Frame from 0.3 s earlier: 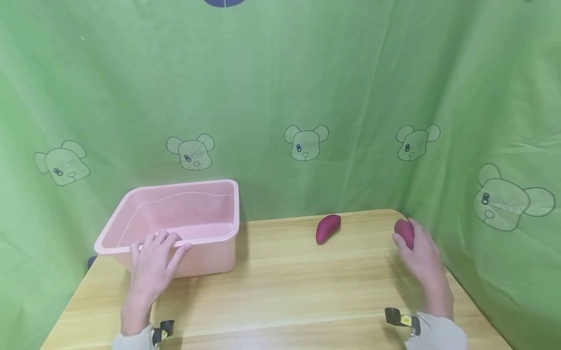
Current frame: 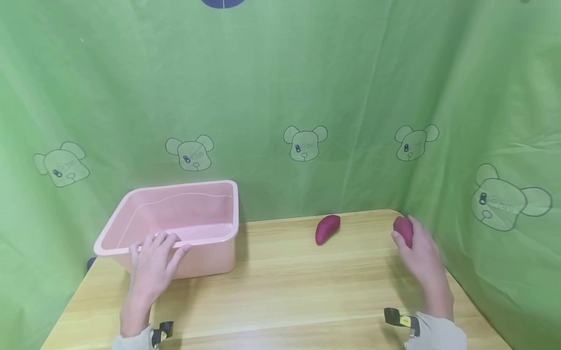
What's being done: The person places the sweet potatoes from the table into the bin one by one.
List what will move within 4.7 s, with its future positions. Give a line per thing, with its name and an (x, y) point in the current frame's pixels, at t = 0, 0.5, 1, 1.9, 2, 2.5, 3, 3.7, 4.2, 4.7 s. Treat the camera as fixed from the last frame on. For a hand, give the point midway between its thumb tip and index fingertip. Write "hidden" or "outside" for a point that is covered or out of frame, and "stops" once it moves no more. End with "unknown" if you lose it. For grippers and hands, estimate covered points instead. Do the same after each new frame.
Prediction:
purple sweet potato: (404, 231) (401, 228) (399, 226) (391, 223) (391, 223) (387, 221) (382, 220) (374, 220) (367, 219) (361, 219)
right hand: (414, 222) (411, 218) (409, 216) (405, 213) (404, 213) (398, 212) (393, 212) (384, 211) (377, 212) (371, 212)

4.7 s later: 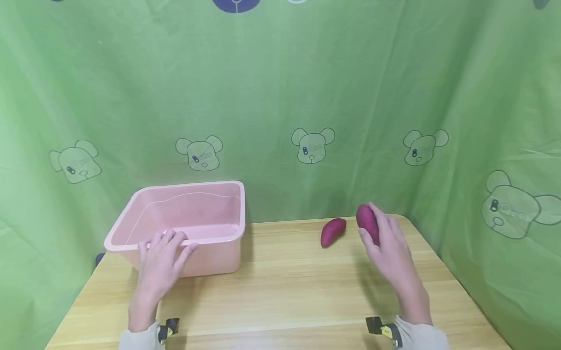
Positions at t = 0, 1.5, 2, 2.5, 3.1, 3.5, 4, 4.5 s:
purple sweet potato: (368, 223) (346, 223) (338, 225) (330, 227) (321, 229) (312, 231) (307, 233) (301, 236)
right hand: (378, 216) (356, 216) (348, 217) (339, 219) (329, 223) (321, 227) (316, 228) (309, 231)

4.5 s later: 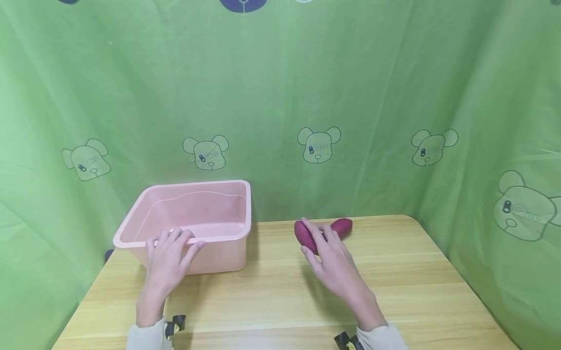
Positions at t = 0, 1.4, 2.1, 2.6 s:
purple sweet potato: (307, 236) (277, 232) (257, 223) (239, 217)
right hand: (315, 232) (287, 227) (268, 218) (249, 213)

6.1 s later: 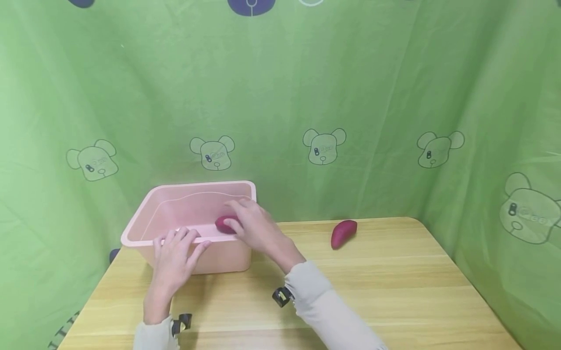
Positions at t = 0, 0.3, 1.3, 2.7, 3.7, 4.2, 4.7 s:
right hand: (239, 211) (253, 205) (294, 204) (324, 210) (341, 221) (348, 231) (351, 235)

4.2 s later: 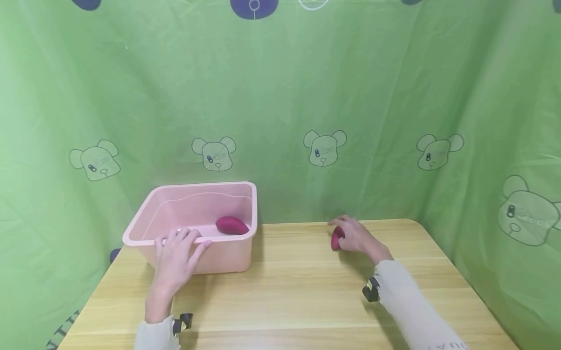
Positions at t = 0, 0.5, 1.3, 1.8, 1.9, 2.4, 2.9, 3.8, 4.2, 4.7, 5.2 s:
purple sweet potato: (343, 235) (341, 236) (340, 233) (340, 232) (340, 232) (342, 229) (342, 225) (342, 220) (342, 218) stops
right hand: (348, 232) (351, 236) (351, 232) (350, 230) (351, 229) (352, 227) (352, 223) (352, 216) (351, 213) (352, 211) (352, 208)

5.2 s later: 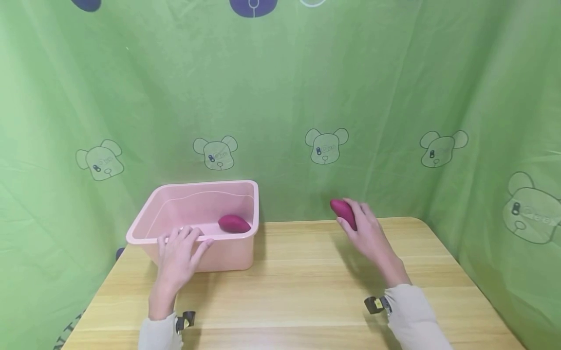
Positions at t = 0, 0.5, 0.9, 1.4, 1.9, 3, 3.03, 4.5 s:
purple sweet potato: (345, 213) (344, 210) (343, 207) (341, 204) (336, 203) (322, 203) (322, 203) (303, 200)
right hand: (354, 207) (354, 204) (353, 201) (351, 198) (346, 198) (332, 198) (332, 198) (313, 195)

